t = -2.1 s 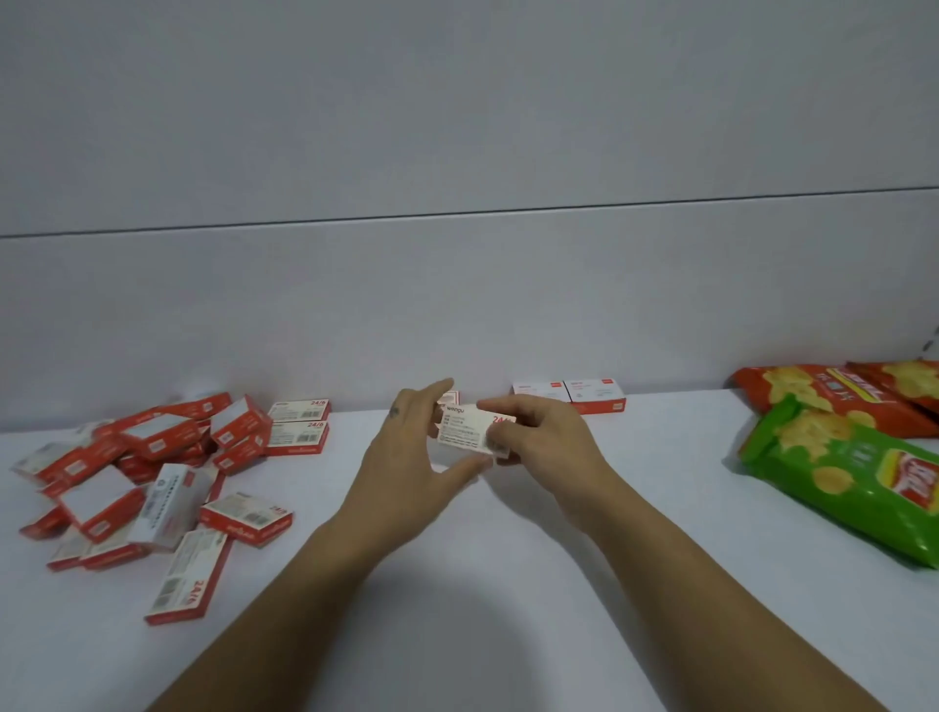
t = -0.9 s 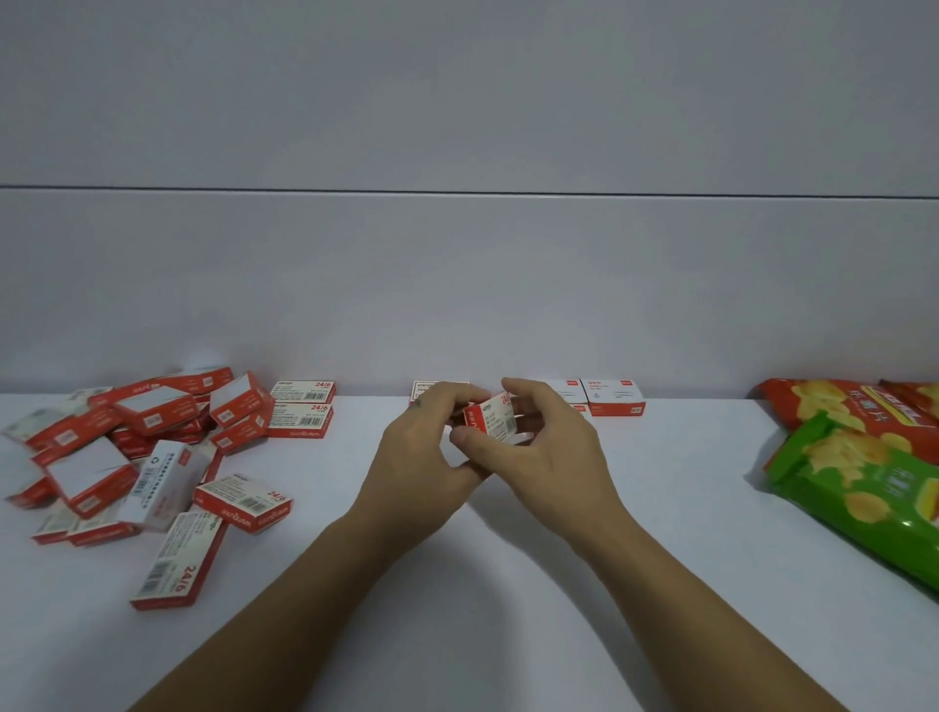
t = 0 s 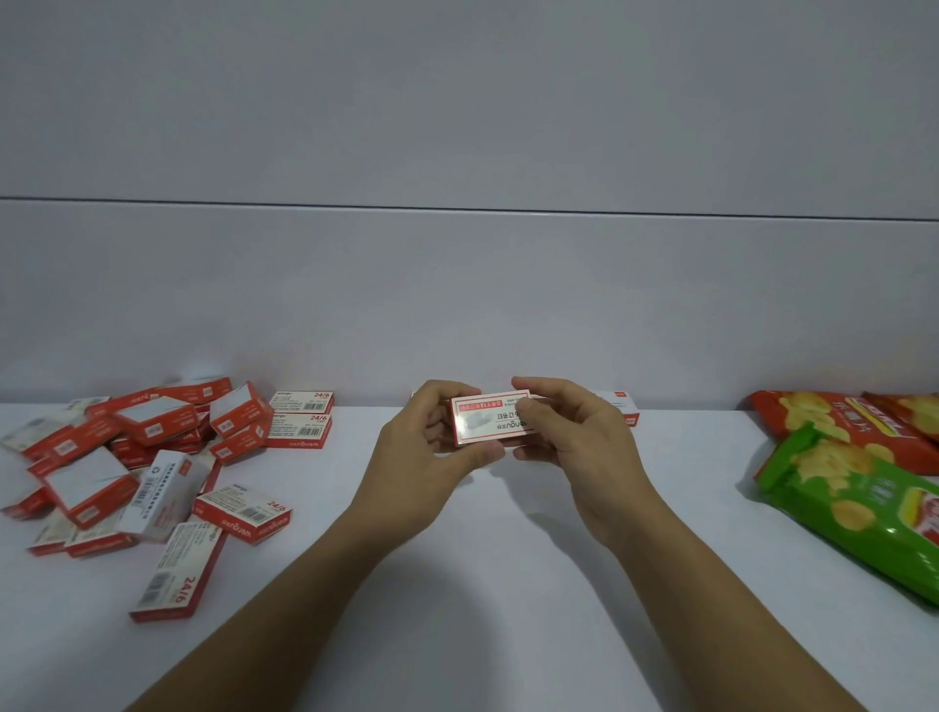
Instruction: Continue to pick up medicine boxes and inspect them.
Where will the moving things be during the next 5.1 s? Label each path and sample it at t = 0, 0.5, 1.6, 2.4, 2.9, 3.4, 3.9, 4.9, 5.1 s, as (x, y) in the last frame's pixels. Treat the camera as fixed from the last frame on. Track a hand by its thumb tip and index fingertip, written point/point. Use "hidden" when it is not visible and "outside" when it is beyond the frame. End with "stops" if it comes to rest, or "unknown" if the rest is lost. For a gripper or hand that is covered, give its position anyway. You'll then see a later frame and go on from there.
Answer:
red and cream medicine box: (491, 417) (488, 425) (492, 418) (469, 405) (471, 404) (488, 403) stops
red and white medicine box: (238, 408) (238, 408) (238, 408) (238, 408) (238, 408) (238, 408) (246, 404) (401, 408) (408, 429)
left hand: (501, 450)/(482, 400) (460, 413)/(470, 397) (466, 435)/(457, 380) (409, 423)/(395, 405) (409, 424)/(399, 397) (353, 411)/(340, 378) (163, 416)/(157, 385) (362, 431)/(366, 360) (379, 452)/(381, 382)
right hand: (522, 405)/(510, 384) (474, 460)/(482, 409) (501, 441)/(497, 390) (482, 409)/(481, 412) (446, 430)/(462, 392) (374, 422)/(387, 394) (199, 418)/(227, 380) (393, 435)/(383, 399) (397, 451)/(397, 418)

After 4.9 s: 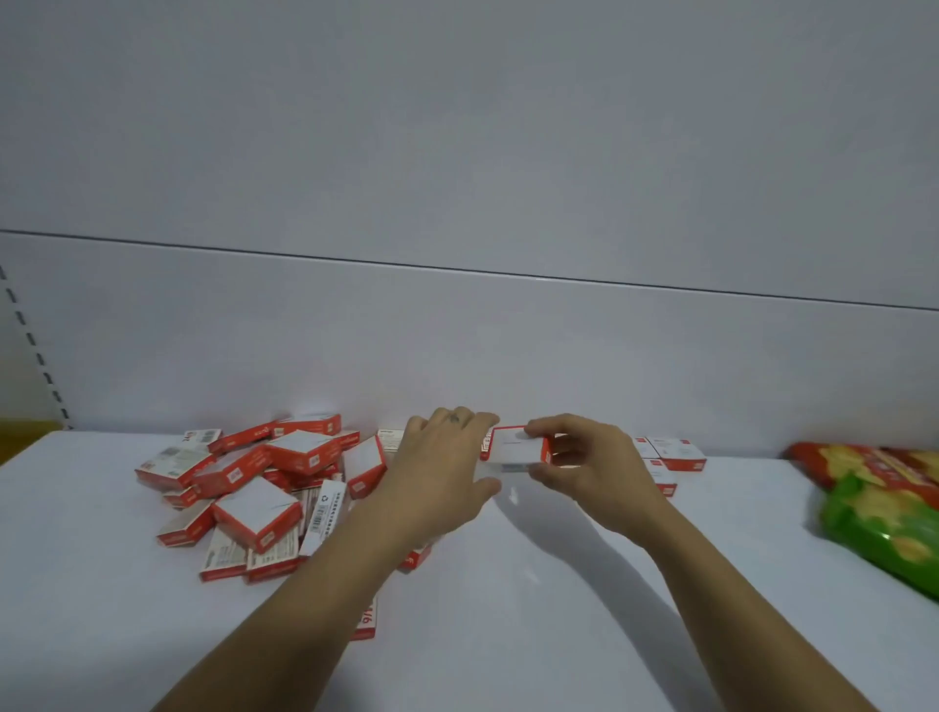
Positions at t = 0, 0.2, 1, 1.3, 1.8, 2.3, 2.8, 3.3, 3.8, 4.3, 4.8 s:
red and white medicine box: (515, 448) (523, 466) (512, 515) (521, 487) (514, 475) (523, 479) (517, 482) (532, 484) (527, 496) (519, 465) (555, 496)
left hand: (505, 467)/(501, 404) (524, 486)/(518, 423) (509, 490)/(518, 450) (530, 498)/(513, 447) (503, 487)/(495, 465) (515, 501)/(506, 436) (514, 502)/(508, 443) (514, 489)/(516, 428) (516, 464)/(512, 460) (526, 500)/(512, 432) (544, 519)/(544, 471)
right hand: (532, 471)/(526, 439) (540, 485)/(538, 455) (520, 493)/(518, 455) (539, 486)/(535, 472) (541, 472)/(526, 463) (546, 474)/(524, 460) (548, 462)/(524, 470) (541, 487)/(531, 458) (541, 509)/(516, 467) (545, 472)/(534, 469) (556, 527)/(547, 461)

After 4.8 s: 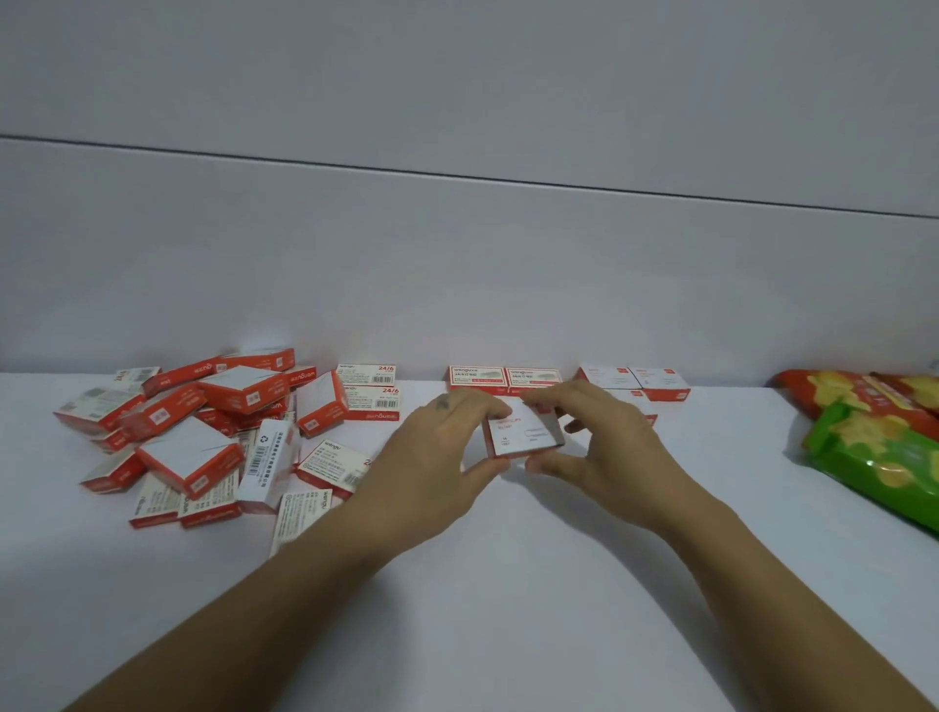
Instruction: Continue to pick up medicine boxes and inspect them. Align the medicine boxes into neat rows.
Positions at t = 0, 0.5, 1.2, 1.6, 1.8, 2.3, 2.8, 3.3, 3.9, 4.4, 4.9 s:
red and white medicine box: (522, 430) (575, 408) (678, 408) (662, 410) (657, 407) (680, 407) stops
red and cream medicine box: (335, 468) (335, 468) (335, 468) (335, 468) (335, 468) (345, 459) (355, 450) (399, 436) (464, 409) (467, 409) (473, 425)
left hand: (511, 454)/(512, 403) (555, 446)/(547, 385) (545, 448)/(540, 420) (546, 445)/(543, 417) (546, 441)/(542, 413) (434, 419)/(432, 381) (253, 466)/(249, 424) (360, 450)/(357, 387) (463, 440)/(452, 389) (463, 437)/(445, 379) (469, 457)/(458, 399)
right hand: (523, 462)/(516, 393) (572, 429)/(560, 378) (686, 418)/(669, 394) (635, 421)/(628, 398) (644, 413)/(634, 397) (475, 429)/(469, 373) (334, 486)/(324, 455) (400, 465)/(374, 372) (481, 420)/(477, 375) (483, 406)/(479, 384) (424, 441)/(459, 379)

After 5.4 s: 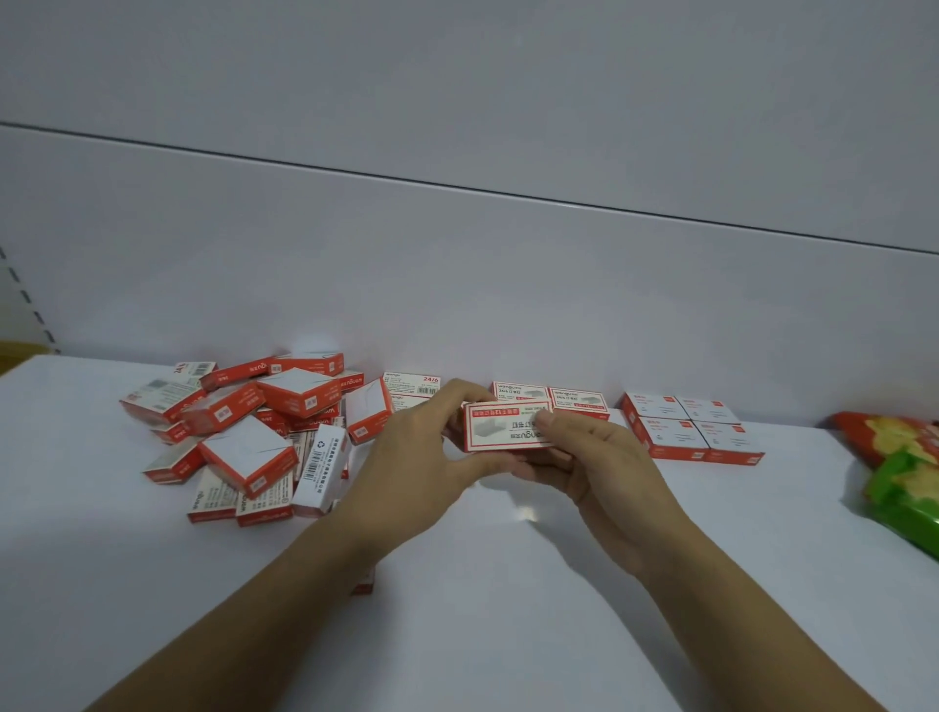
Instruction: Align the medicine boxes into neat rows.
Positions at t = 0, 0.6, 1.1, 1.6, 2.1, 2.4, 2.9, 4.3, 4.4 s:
red and cream medicine box: (508, 426) (521, 430) (531, 440) (519, 415) (511, 436) (525, 434) (519, 421) (531, 421) (531, 421)
red and white medicine box: (321, 468) (321, 468) (321, 468) (321, 468) (321, 468) (321, 468) (321, 468) (364, 436) (380, 422)
left hand: (515, 460)/(501, 404) (520, 460)/(512, 398) (516, 438)/(524, 411) (508, 444)/(504, 368) (500, 454)/(499, 393) (499, 463)/(500, 415) (488, 448)/(488, 403) (383, 426)/(377, 407) (409, 414)/(402, 393)
right hand: (538, 419)/(507, 421) (543, 429)/(533, 414) (509, 451)/(514, 382) (545, 420)/(535, 376) (521, 458)/(521, 404) (539, 449)/(535, 415) (529, 447)/(513, 423) (473, 501)/(455, 453) (472, 499)/(458, 442)

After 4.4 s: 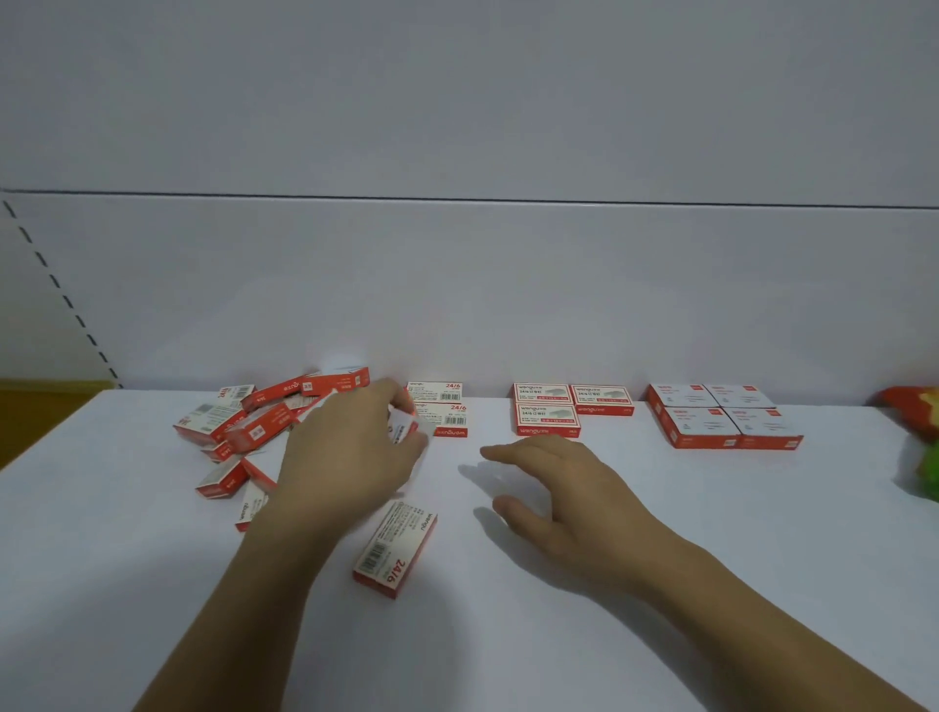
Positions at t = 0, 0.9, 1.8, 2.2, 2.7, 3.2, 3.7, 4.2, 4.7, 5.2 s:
red and white medicine box: (401, 429) (535, 432) (507, 425) (520, 430) (526, 447) (532, 430) (555, 421) (700, 452) (713, 466) (714, 455)
left hand: (428, 420)/(421, 400) (540, 430)/(514, 406) (487, 443)/(504, 382) (505, 451)/(504, 391) (499, 424)/(504, 396) (531, 466)/(516, 390) (545, 452)/(534, 385) (645, 466)/(630, 411) (620, 490)/(613, 450) (620, 484)/(605, 446)
right hand: (494, 498)/(478, 444) (530, 446)/(542, 428) (530, 442)/(522, 412) (544, 446)/(536, 415) (522, 470)/(523, 381) (565, 422)/(532, 388) (549, 446)/(545, 379) (705, 476)/(693, 415) (690, 469)/(693, 452) (699, 470)/(695, 450)

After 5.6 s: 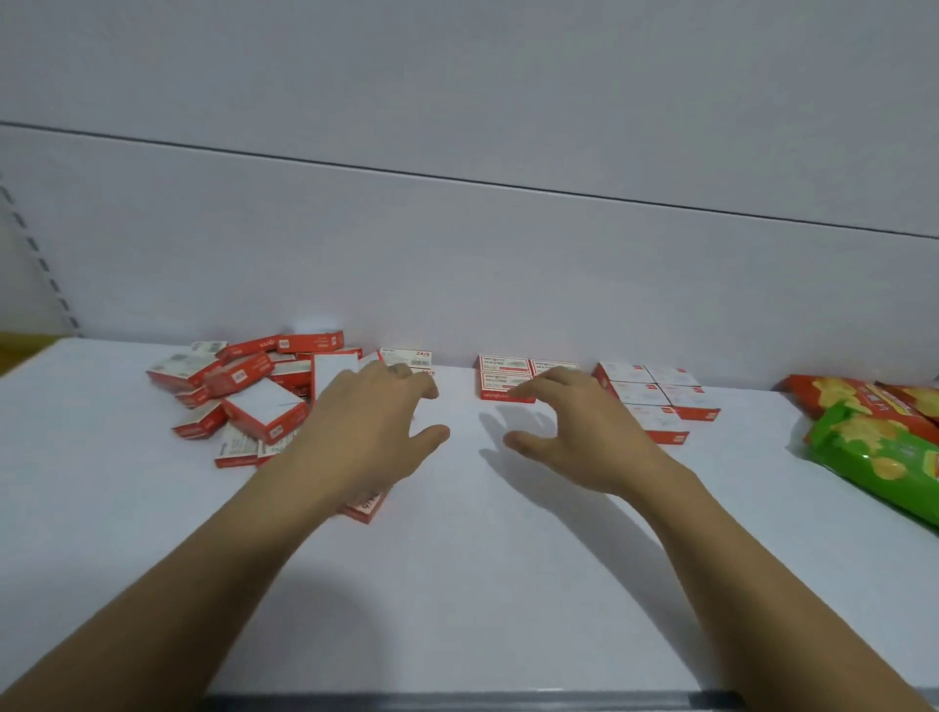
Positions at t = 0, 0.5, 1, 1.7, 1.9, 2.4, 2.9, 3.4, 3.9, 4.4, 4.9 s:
red and cream medicine box: (365, 505) (356, 485) (413, 446) (477, 362) (468, 363) (470, 357) (464, 356) (466, 350) (457, 341) (468, 359) (474, 363)
left hand: (454, 417)/(443, 377) (345, 437)/(336, 391) (429, 487)/(430, 371) (488, 412)/(465, 335) (464, 389)/(458, 350) (479, 396)/(473, 350) (483, 391)/(470, 348) (480, 386)/(463, 341) (445, 354)/(435, 321) (469, 385)/(464, 330) (468, 387)/(466, 341)
right hand: (504, 432)/(507, 386) (318, 532)/(348, 443) (412, 491)/(404, 381) (485, 383)/(481, 372) (483, 377)/(486, 361) (453, 376)/(467, 354) (490, 358)/(466, 361) (499, 358)/(487, 333) (455, 401)/(461, 368) (499, 364)/(486, 356) (485, 390)/(482, 342)

